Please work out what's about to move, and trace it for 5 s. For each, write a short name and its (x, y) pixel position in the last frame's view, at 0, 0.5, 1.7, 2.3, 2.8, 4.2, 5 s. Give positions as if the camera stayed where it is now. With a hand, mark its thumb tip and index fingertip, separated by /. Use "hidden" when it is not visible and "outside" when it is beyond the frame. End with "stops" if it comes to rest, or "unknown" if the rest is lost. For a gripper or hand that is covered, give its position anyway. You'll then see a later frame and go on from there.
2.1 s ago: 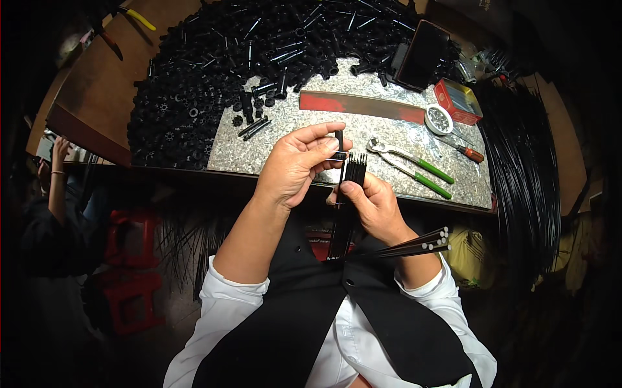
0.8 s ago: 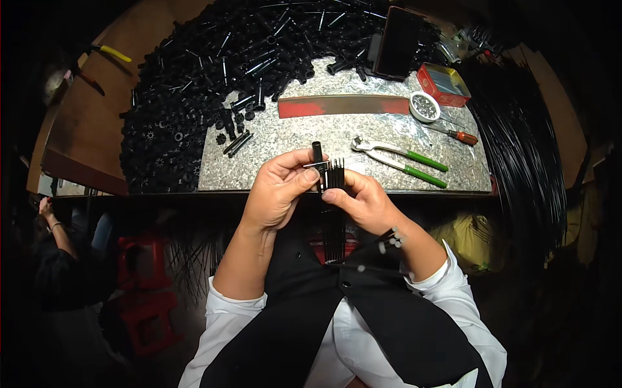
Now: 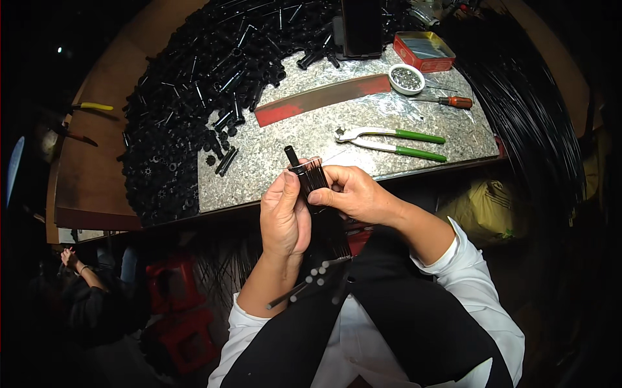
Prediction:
bundle of black umbrella ribs: (323, 209) (323, 207) (319, 213) (321, 210) (325, 215) (311, 219) (313, 217)
slim black plastic runner: (293, 159) (294, 162) (311, 157) (320, 160) hidden hidden hidden
thick black plastic runner sleeve: hidden hidden (312, 65) (313, 142) (300, 143) (296, 143) (279, 146)
left hand: (287, 173)/(307, 162) (283, 175)/(308, 161) (298, 170)/(328, 150) (303, 173)/(337, 166) (308, 181)/(340, 175) (289, 174)/(317, 158) (279, 180)/(298, 153)
right hand: (308, 196)/(332, 198) (311, 195)/(328, 202) (317, 55)/(303, 50) (331, 144)/(303, 134) (300, 159)/(288, 133) (309, 186)/(303, 158) (304, 189)/(308, 198)

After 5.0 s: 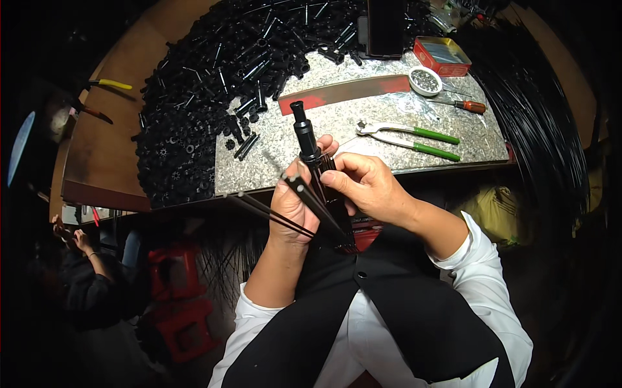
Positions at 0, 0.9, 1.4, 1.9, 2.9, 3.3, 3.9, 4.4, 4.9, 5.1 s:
bundle of black umbrella ribs: (332, 204) (330, 208) (313, 195) (256, 183) (256, 172) (253, 175) (248, 191) (275, 204) (299, 219) (286, 200)
thick black plastic runner sleeve: (304, 132) (297, 138) (288, 136) (256, 151) (262, 146) (245, 155) (239, 173) (266, 184) (255, 188) (258, 187)
left hand: (302, 164)/(321, 140) (300, 170)/(318, 149) (281, 169)/(302, 142) (272, 177)/(261, 162) (272, 170)/(258, 148) (278, 173)/(253, 153) (274, 186)/(257, 170) (296, 193)/(288, 185) (292, 190)/(280, 178) (306, 188)/(293, 182)
right hand: (326, 176)/(328, 186) (322, 175)/(330, 192) (315, 179)/(325, 189) (282, 191)/(300, 190) (284, 186)/(300, 187) (279, 178)/(290, 181) (279, 198)/(290, 197) (303, 206)/(315, 201) (401, 152)/(414, 137) (406, 152)/(419, 142)

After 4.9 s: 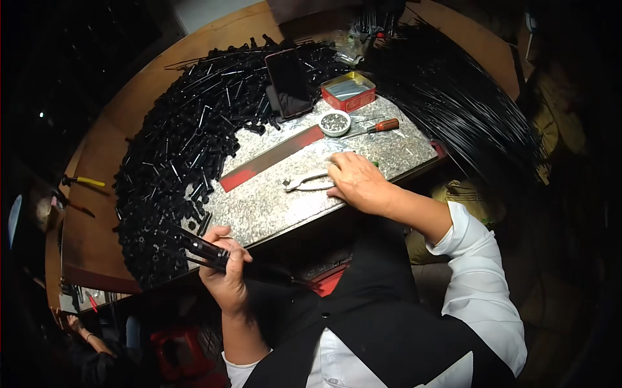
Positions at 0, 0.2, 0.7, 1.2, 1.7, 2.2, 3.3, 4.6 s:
bundle of black umbrella ribs: (248, 270) (235, 257) (235, 255) (242, 267) (244, 267) (250, 277) (247, 270) (253, 270)
thick black plastic runner sleeve: (209, 252) (212, 251) (222, 252) (230, 258) (236, 260) (243, 270) (241, 259) (254, 262)
green-handled pincers: (328, 180) (330, 178) (307, 181) (300, 206) (299, 233) (313, 256) (310, 260) (318, 252)
left hand: (237, 249)/(225, 241) (247, 245)/(238, 243) (253, 242)/(253, 239) (273, 263)/(248, 253) (280, 265)/(254, 249) (277, 294)/(266, 257) (277, 278)/(263, 244) (288, 291)/(262, 251)
right hand: (328, 192)/(335, 176) (336, 191)/(345, 178) (323, 198)/(335, 188) (314, 200)/(311, 182) (313, 231)/(315, 215) (336, 258)/(332, 249) (327, 270)/(325, 258) (339, 241)/(335, 227)

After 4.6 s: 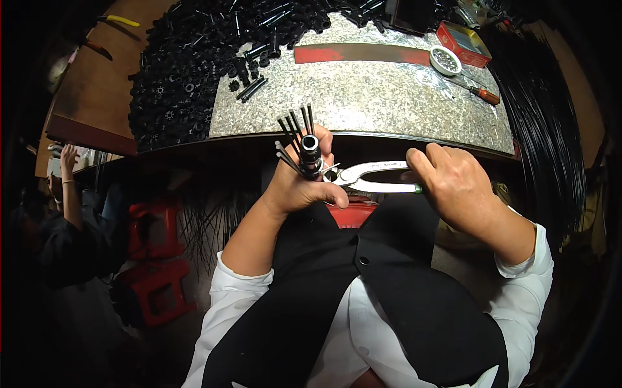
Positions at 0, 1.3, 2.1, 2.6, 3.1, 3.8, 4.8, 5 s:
bundle of black umbrella ribs: (304, 163) (287, 153) (296, 151) (290, 159) (304, 177) (295, 143) (316, 144) (308, 140)
thick black plastic runner sleeve: (310, 153) (290, 139) (298, 137) (293, 148) (316, 174) (305, 134) (323, 130) (313, 125)
green-handled pincers: (389, 177) (384, 155) (390, 147) (382, 169) (391, 212) (382, 175) (384, 166) (380, 163)
left hand: (344, 208)/(321, 145) (316, 170)/(313, 156) (337, 177)/(313, 154) (327, 192)/(312, 158) (335, 229)/(344, 170) (334, 191)/(340, 144) (355, 179)/(342, 141) (353, 171)/(338, 131)
right hand: (415, 177)/(420, 160) (406, 156)/(431, 149) (414, 142)/(439, 136) (410, 190)/(431, 169) (422, 261)/(405, 237) (408, 203)/(415, 163) (404, 181)/(388, 157) (387, 178)/(387, 165)

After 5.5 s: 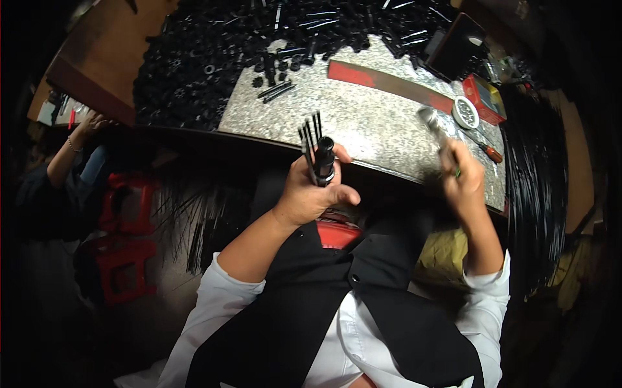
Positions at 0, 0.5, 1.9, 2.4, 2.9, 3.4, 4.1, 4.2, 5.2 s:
bundle of black umbrella ribs: (317, 167) (394, 230) (377, 203) (348, 204) (345, 201) (339, 199) (296, 185) (300, 183) (307, 187)
thick black plastic runner sleeve: (325, 157) hidden (393, 197) (362, 202) (358, 198) (351, 194) (301, 178) (304, 176) (314, 180)
green-handled pincers: (443, 144) (471, 95) (455, 198) (392, 225) (393, 217) (398, 218) (376, 208) stops
left hand: (359, 200)/(344, 158) (394, 257)/(392, 207) (389, 242)/(374, 168) (375, 239)/(358, 168) (373, 232)/(354, 164) (370, 241)/(359, 168) (335, 227)/(348, 180) (335, 228)/(347, 183) (346, 236)/(352, 184)
right hand: (448, 157)/(446, 147) (475, 110)/(477, 105) (380, 199)/(381, 195) (364, 211)/(365, 202) (361, 207)/(364, 200) (354, 210)/(361, 200) (405, 219)/(382, 183) (405, 219)/(382, 183) (403, 228)/(385, 183)

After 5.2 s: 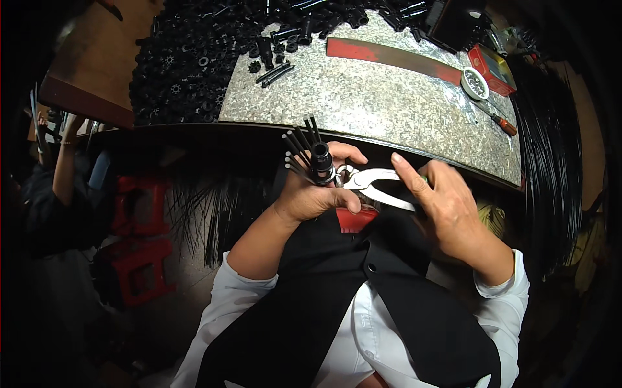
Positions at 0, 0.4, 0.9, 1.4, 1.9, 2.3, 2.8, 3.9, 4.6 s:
bundle of black umbrella ribs: (314, 167) (315, 171) (304, 162) (379, 185) (425, 127) (385, 167) (419, 110) (404, 77) (403, 111)
thick black plastic runner sleeve: (321, 159) (326, 168) (256, 128) hidden hidden hidden hidden hidden hidden
green-handled pincers: (391, 188) (394, 189) (408, 130) (437, 123) stops
left hand: (359, 217)/(362, 161) (367, 197)/(355, 177) (302, 126)/(297, 134) (160, 83)/(187, 118) (407, 158)/(390, 119) (426, 79)/(418, 27) (439, 55)/(430, 42) (202, 32)/(197, 24) (364, 28)/outside
right hand: (420, 206)/(397, 158) (427, 197)/(400, 164) (406, 151)/(405, 111) (390, 224)/(384, 155) (386, 187)/(399, 178) (361, 218)/(369, 189) (415, 104)/(406, 96) (404, 57)/(415, 56) (401, 74)/(405, 73)

